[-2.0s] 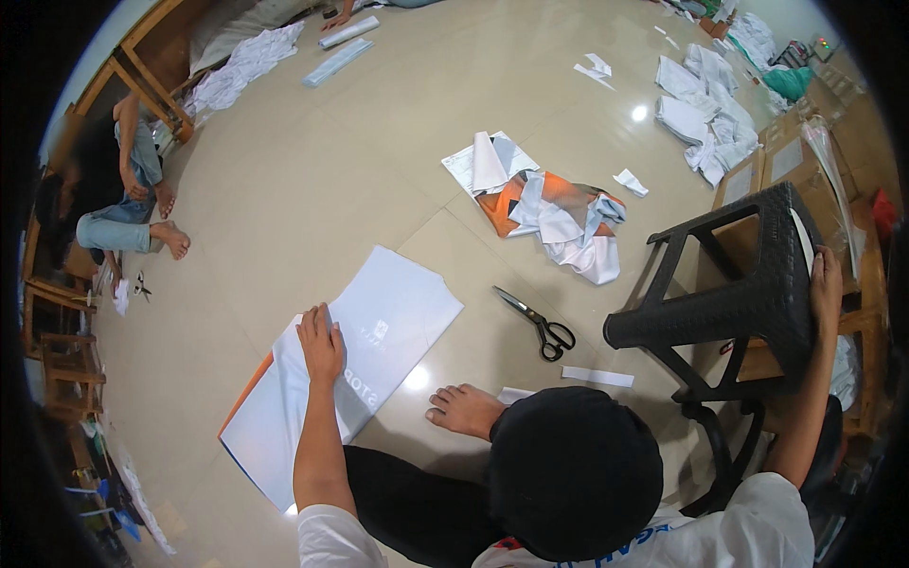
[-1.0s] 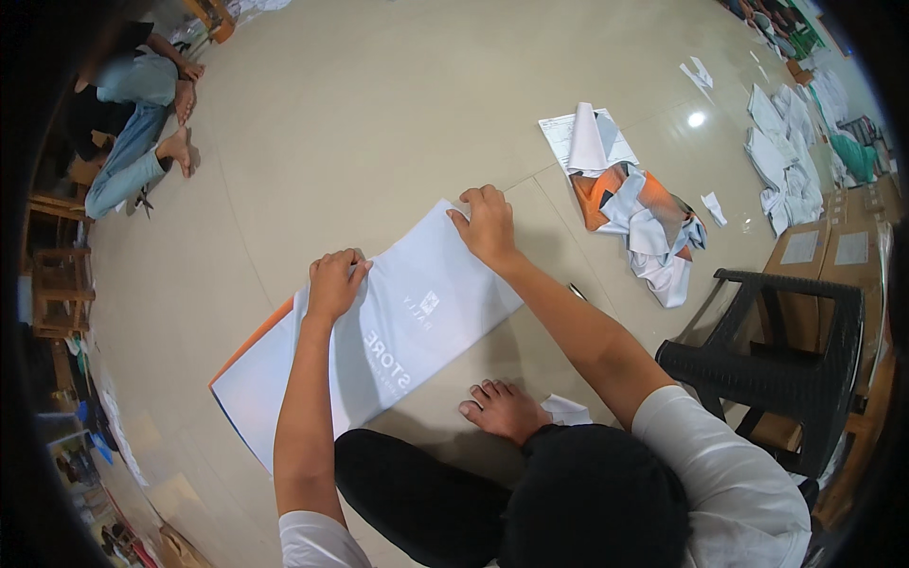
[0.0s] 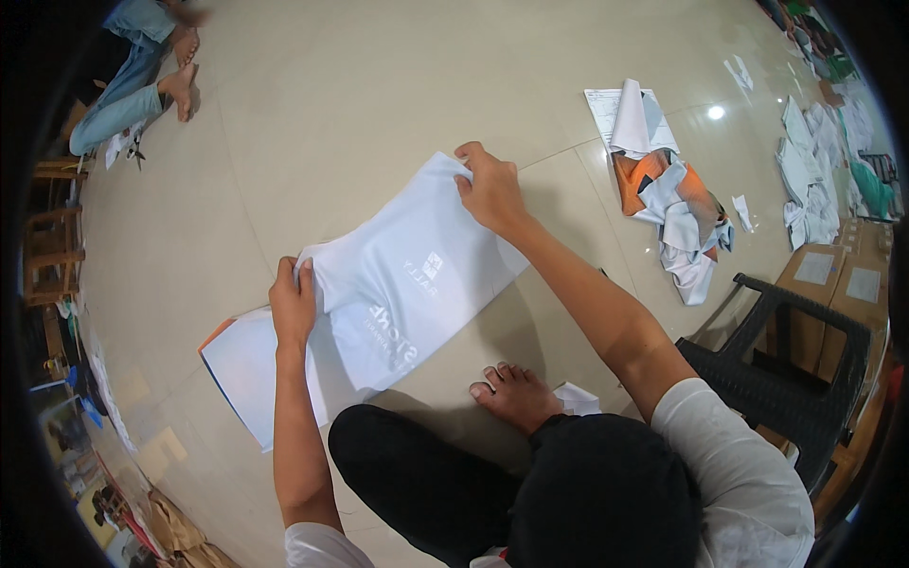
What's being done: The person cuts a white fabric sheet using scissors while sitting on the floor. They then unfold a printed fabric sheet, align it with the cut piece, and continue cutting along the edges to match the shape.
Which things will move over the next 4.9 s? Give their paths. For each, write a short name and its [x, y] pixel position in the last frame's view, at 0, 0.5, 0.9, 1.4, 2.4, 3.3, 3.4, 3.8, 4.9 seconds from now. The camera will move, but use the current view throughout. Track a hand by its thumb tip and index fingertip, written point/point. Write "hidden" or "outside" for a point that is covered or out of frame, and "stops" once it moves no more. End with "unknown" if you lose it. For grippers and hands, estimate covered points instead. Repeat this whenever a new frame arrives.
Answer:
white printed jersey fabric: [375, 295] [366, 299] [368, 296] [371, 291] [372, 287] [384, 280] [385, 281] [387, 275] [370, 294]
left hand: [306, 260]/[301, 270] [293, 256]/[286, 262] [316, 252]/[296, 241] unknown
right hand: [460, 178]/[462, 158] [405, 252]/[403, 210] [411, 247]/[420, 199] [422, 240]/[438, 191] [450, 228]/[467, 186] [510, 234]/[521, 231] [515, 233]/[524, 228] [525, 232]/[533, 222] [522, 227]/[530, 211]

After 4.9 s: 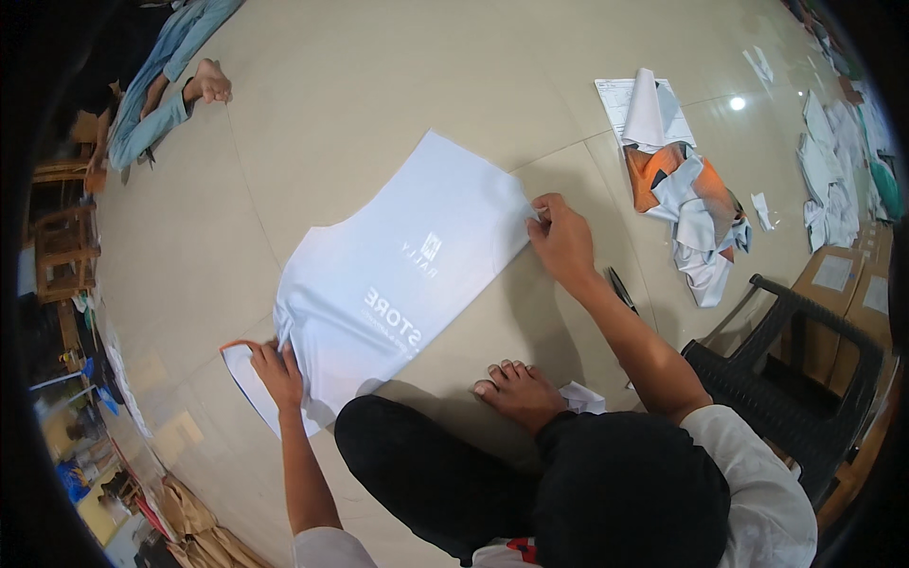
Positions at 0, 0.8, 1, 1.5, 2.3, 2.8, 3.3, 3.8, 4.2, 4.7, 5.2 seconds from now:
white printed jersey fabric: [378, 287] [393, 318] [387, 314] [381, 310] [377, 307] [378, 307] [368, 334] stops
black tailor scissors: [623, 294] [623, 294] [623, 294] [623, 294] [623, 294] [623, 294] [623, 294] [631, 322] [628, 321] [541, 327] [510, 325]
left hand: [287, 346]/[276, 343] [371, 278]/[348, 248] [431, 229]/[406, 194] [417, 219]/[384, 192] [414, 218]/[381, 191] [421, 228]/[380, 200] stops
right hand: [531, 220]/[540, 204] [495, 205]/[500, 186] [495, 208]/[501, 188] [490, 206]/[501, 191] [494, 205]/[501, 208] [495, 206]/[502, 203] [474, 289]/[476, 237] [635, 339]/[644, 325] [638, 358]/[646, 340] [564, 342]/[580, 345] [527, 335]/[549, 343]

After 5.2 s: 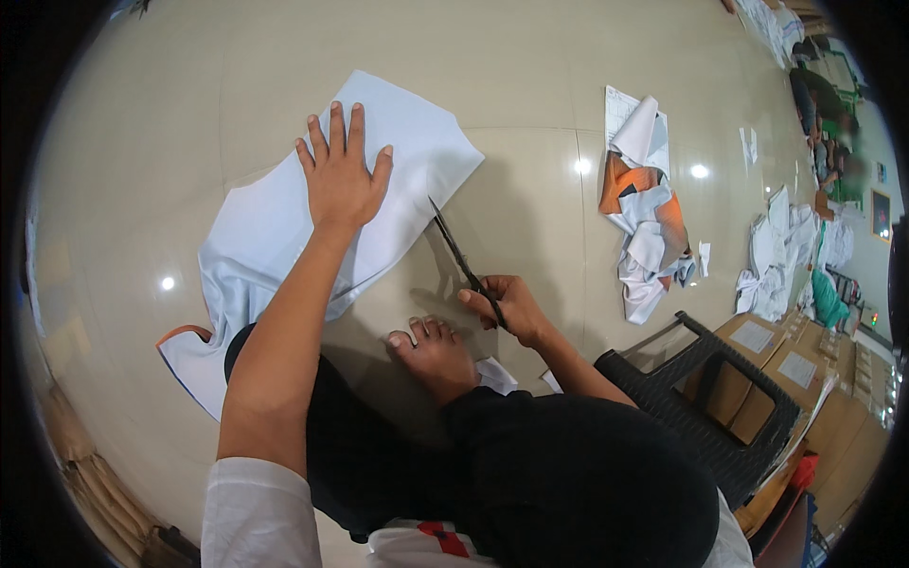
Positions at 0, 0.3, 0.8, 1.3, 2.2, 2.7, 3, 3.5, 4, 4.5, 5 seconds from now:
black tailor scissors: [467, 270] [467, 266] [466, 265] [469, 265] [460, 263] [455, 263] [451, 265] [444, 256] [438, 255] [432, 253] [425, 242]
right hand: [460, 296]/[478, 311] [455, 291]/[474, 307] [457, 293]/[473, 307] [459, 295]/[476, 309] [442, 291]/[452, 307] [441, 294]/[454, 308] [437, 297]/[447, 313] [430, 285]/[440, 302] [427, 285]/[434, 300] [419, 283]/[426, 300] [411, 272]/[418, 288]

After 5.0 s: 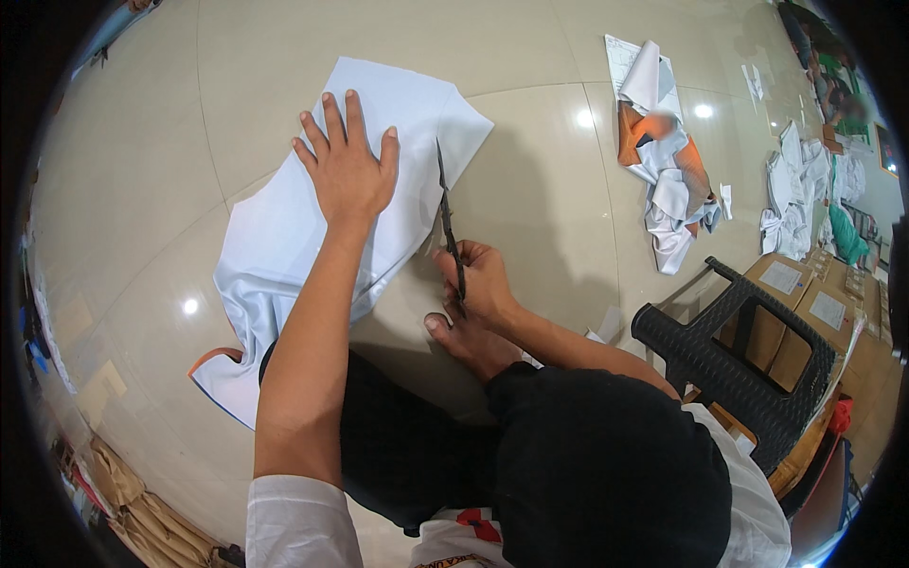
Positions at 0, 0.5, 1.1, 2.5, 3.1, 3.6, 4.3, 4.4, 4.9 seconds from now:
black tailor scissors: [447, 223] [442, 220] [436, 213] [431, 189] [429, 185] [428, 177] [427, 165] stops
right hand: [435, 253]/[445, 268] [428, 252]/[436, 267] [422, 244]/[427, 260] [411, 217]/[417, 235] [405, 210]/[410, 229] [406, 202]/[410, 219] [402, 188]/[409, 203] [401, 187]/[408, 202] [402, 180]/[407, 195]

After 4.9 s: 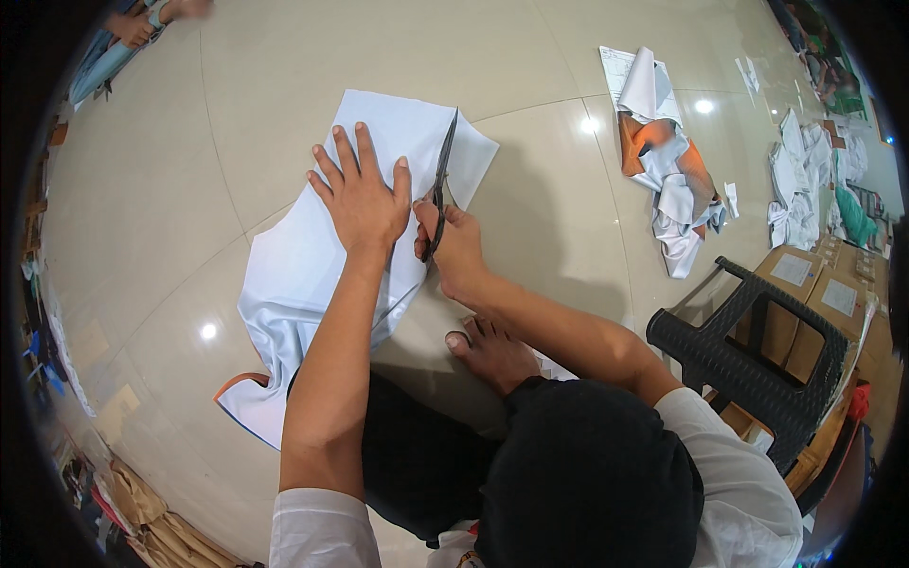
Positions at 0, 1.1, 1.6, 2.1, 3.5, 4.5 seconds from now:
white printed jersey fabric: [330, 273] [330, 273] [374, 282] [346, 419] outside hidden
black tailor scissors: [439, 183] [561, 249] [610, 340] hidden hidden [601, 350]
curved white fabric offcut: hidden [556, 220] [642, 332] stops
left hand: [401, 163]/[358, 127] [386, 166]/[335, 135] [317, 229]/[303, 232] [232, 275]/[225, 281] [210, 430]/[255, 372] unknown
right hand: [416, 205]/[422, 219] [519, 261]/[524, 278] [585, 354]/[599, 351] [574, 348]/[576, 340] [679, 193]/[626, 182] unknown

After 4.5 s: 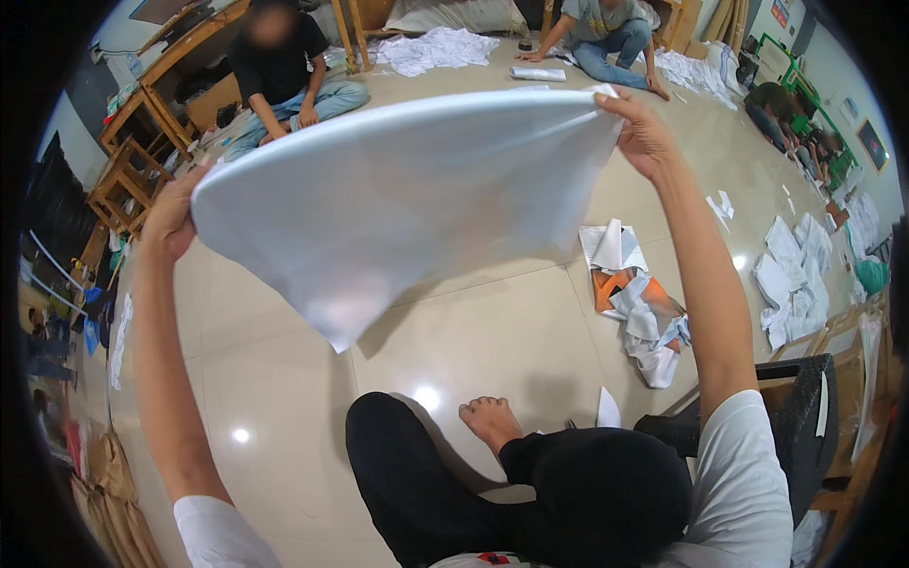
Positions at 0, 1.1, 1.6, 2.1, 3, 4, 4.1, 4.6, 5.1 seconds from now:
white printed jersey fabric: [398, 192] [449, 300] [452, 315] [452, 315] [461, 312] stops
left hand: [208, 163]/[222, 173] [344, 364]/[328, 358] [352, 308]/[343, 294] [361, 291]/[357, 288] [370, 269]/[362, 256] [375, 273]/[360, 265] [375, 276]/[362, 271] [380, 269]/[371, 259] [372, 260]/[362, 250]
right hand: [599, 104]/[597, 95] [550, 327]/[565, 314] [504, 266]/[511, 254] [497, 245]/[503, 243] [523, 238]/[535, 223] [530, 240]/[533, 234] [528, 236]/[529, 232] [532, 231]/[532, 225] [527, 235]/[532, 219]

